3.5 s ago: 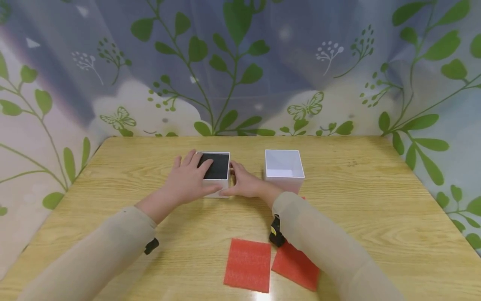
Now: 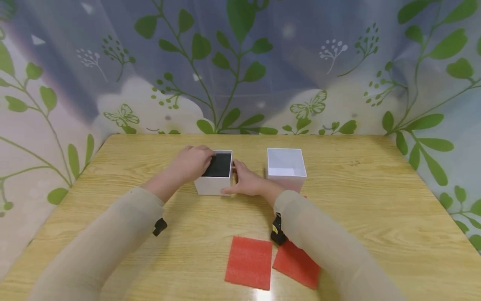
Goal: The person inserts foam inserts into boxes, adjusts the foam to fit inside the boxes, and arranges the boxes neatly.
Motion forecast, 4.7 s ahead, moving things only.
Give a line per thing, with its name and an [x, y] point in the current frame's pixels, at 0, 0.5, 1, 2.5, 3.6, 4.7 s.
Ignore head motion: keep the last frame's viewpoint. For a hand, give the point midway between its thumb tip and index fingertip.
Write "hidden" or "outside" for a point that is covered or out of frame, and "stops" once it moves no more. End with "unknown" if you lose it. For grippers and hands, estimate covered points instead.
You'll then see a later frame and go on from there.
left hand: [216, 156] [229, 165] [216, 164] [223, 167] [206, 167] [223, 166]
right hand: [226, 172] [226, 172] [226, 173] [225, 173] [226, 173] [257, 201]

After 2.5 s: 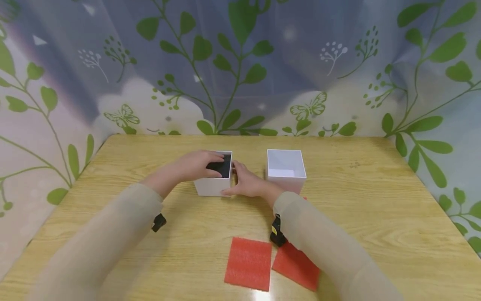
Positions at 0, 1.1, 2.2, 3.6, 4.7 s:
red foam square: hidden hidden [291, 222] [297, 213] [309, 214]
left hand: [223, 168] [206, 167] [223, 167] [272, 161] [271, 166]
right hand: [225, 174] [226, 174] [257, 202] [293, 215] [305, 214]

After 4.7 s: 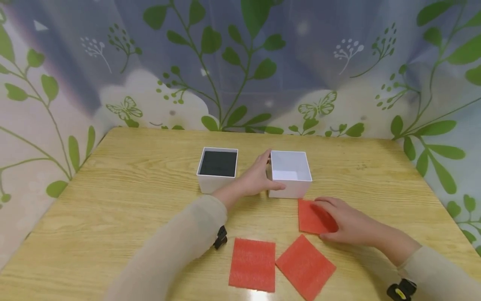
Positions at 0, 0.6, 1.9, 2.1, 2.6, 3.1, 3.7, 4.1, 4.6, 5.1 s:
red foam square: [316, 217] [328, 213] [322, 178] [309, 173] [292, 168] [290, 167] [290, 168] [289, 169] [284, 172] [283, 174]
right hand: [311, 216] [320, 212] [319, 178] [306, 172] [288, 166] [286, 166] [289, 168] [284, 168] [276, 168] [275, 168]

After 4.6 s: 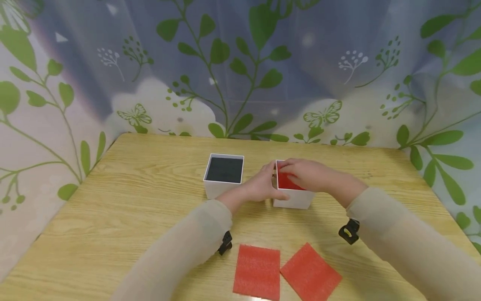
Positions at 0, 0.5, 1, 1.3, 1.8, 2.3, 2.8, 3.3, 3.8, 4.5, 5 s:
red foam square: [310, 273] [310, 273] [310, 273] [310, 273] [310, 273] [310, 273] [309, 277] [310, 275] [311, 248] [318, 213] [312, 193]
right hand: [281, 175] [280, 175] [293, 175] [305, 185] [313, 214] [308, 242] [300, 272] [300, 269] [303, 242] [311, 210] [306, 191]

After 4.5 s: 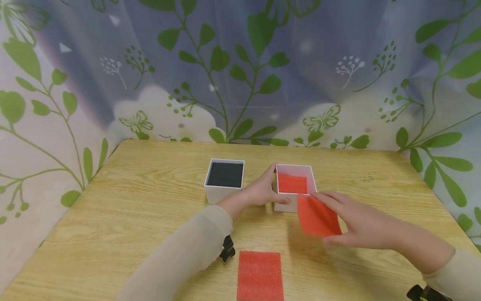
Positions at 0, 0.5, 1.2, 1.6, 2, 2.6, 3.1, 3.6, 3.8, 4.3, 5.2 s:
red foam square: [319, 216] [313, 196] [299, 180] [295, 177] [295, 177] [296, 178] [295, 177] [296, 177] [296, 177] [295, 177] [288, 179]
right hand: [311, 213] [306, 195] [293, 179] [289, 175] [289, 176] [291, 178] [292, 178] [291, 177] [291, 176] [289, 174] [273, 178]

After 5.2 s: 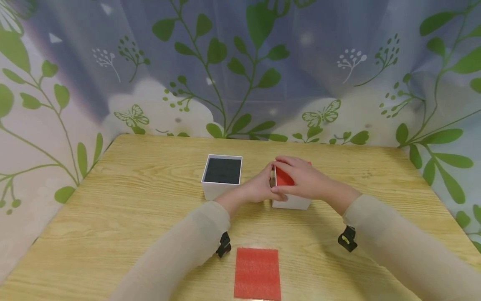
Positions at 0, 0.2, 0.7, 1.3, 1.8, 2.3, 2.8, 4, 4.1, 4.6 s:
right hand: [271, 175] [271, 174] [305, 167] [303, 172] [303, 172] [307, 175] [302, 175] unknown

